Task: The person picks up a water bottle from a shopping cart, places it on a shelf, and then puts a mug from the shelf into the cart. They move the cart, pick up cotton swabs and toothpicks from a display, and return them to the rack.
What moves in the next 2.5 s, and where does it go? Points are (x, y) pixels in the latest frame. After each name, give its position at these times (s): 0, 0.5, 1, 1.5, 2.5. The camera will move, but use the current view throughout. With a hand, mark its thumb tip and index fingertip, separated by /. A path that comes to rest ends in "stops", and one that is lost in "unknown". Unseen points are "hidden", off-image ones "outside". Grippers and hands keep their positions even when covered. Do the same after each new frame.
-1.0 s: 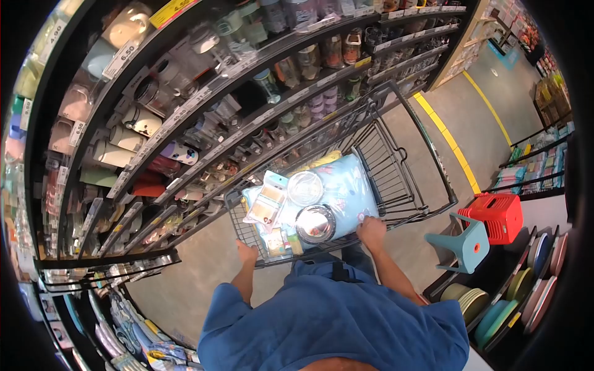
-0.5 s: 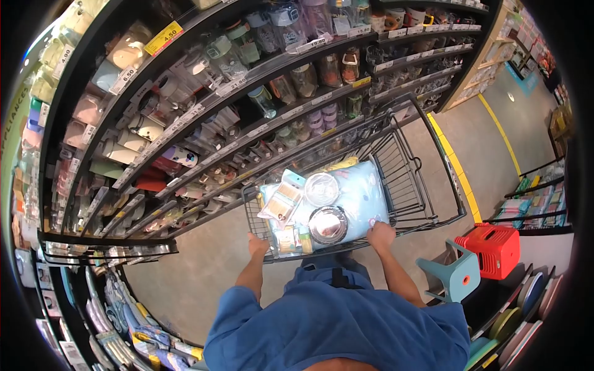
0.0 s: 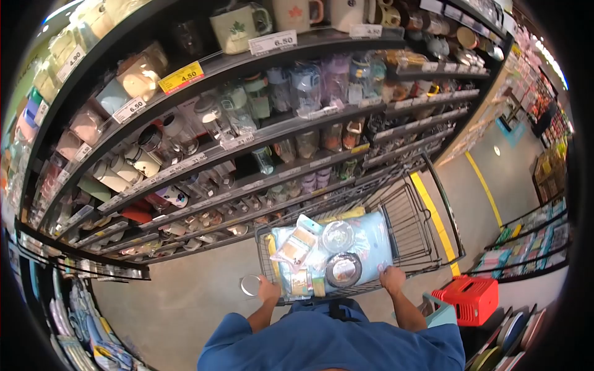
black wire shopping cart: (357, 237) (366, 228) (375, 231) stops
pale green mug with leaf print: (236, 29) (236, 29) (236, 29) (236, 28) (303, 124)
left hand: (275, 283)/(265, 279) (288, 279)/(277, 276) (264, 216)/(250, 207) (226, 31)/(202, 30) (326, 159)/(293, 127)
right hand: (382, 269)/(389, 273) (393, 259)/(398, 264) (388, 188)/(383, 180) (267, 13)/(268, 9) (354, 157)/(356, 119)

